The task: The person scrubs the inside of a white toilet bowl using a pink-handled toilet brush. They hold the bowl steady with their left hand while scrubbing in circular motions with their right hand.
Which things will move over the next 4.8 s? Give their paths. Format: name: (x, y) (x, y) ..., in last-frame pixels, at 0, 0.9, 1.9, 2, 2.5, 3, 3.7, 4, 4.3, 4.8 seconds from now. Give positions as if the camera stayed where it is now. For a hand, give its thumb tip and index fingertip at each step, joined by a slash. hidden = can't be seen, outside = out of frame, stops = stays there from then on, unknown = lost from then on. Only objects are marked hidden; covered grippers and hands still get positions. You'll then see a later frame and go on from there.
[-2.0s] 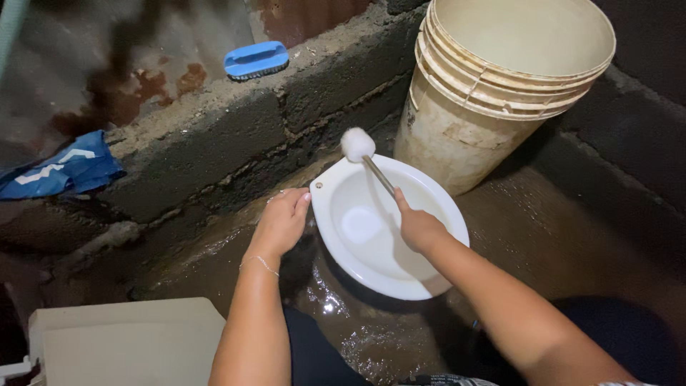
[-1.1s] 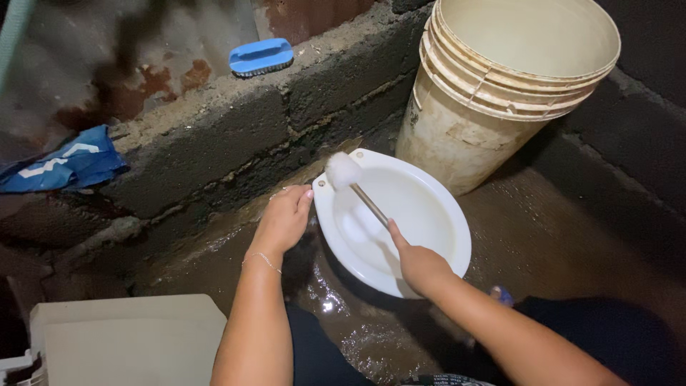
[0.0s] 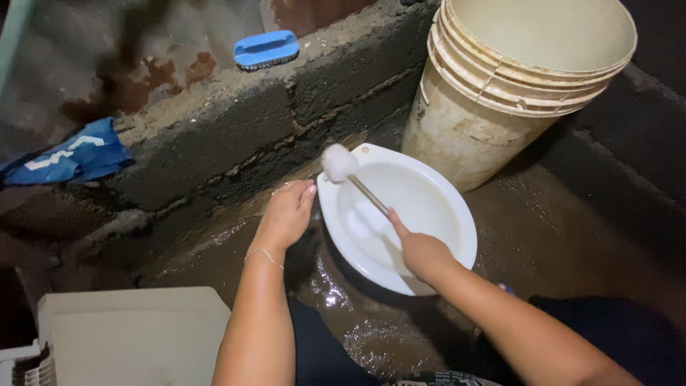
pink-handled toilet brush with white bristles: (384, 209) (413, 202) (396, 182) (402, 188) (419, 201) (406, 205) (400, 198) (404, 199) (390, 183) (400, 195)
right hand: (417, 248)/(393, 208) (437, 243)/(422, 201) (416, 218)/(406, 181) (420, 225)/(410, 187) (444, 244)/(428, 201) (432, 245)/(414, 204) (425, 237)/(408, 197) (427, 237)/(412, 197) (410, 218)/(399, 179) (421, 232)/(408, 193)

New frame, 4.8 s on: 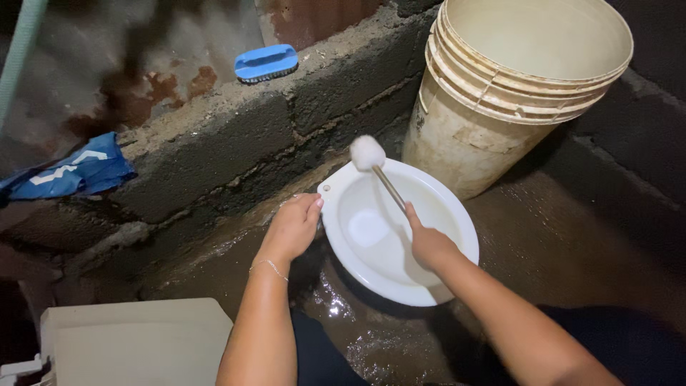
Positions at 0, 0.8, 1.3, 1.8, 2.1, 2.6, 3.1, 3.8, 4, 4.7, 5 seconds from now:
pink-handled toilet brush with white bristles: (401, 204) (380, 203) (388, 243) (376, 220) (398, 223) (426, 199) (414, 189) (445, 208) (405, 201) (464, 175) (458, 179)
right hand: (423, 240)/(410, 201) (402, 239)/(388, 201) (414, 287)/(398, 240) (401, 257)/(386, 218) (431, 264)/(407, 226) (454, 235)/(431, 201) (442, 227)/(419, 189) (472, 251)/(449, 209) (432, 235)/(411, 203) (506, 192)/(458, 171) (485, 183)/(458, 176)

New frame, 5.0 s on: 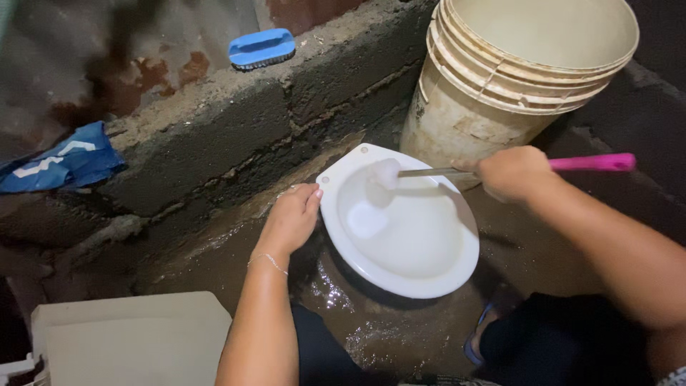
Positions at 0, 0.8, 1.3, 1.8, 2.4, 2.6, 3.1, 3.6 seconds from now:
pink-handled toilet brush with white bristles: (459, 169) (461, 156) (420, 171) (417, 176) (458, 141) (435, 156) (393, 203) (456, 152)
right hand: (487, 174)/(458, 166) (471, 162)/(474, 152) (437, 167)/(441, 170) (434, 172)/(435, 176) (466, 150)/(480, 146) (456, 154)/(459, 159) (405, 197)/(407, 202) (473, 154)/(478, 151)

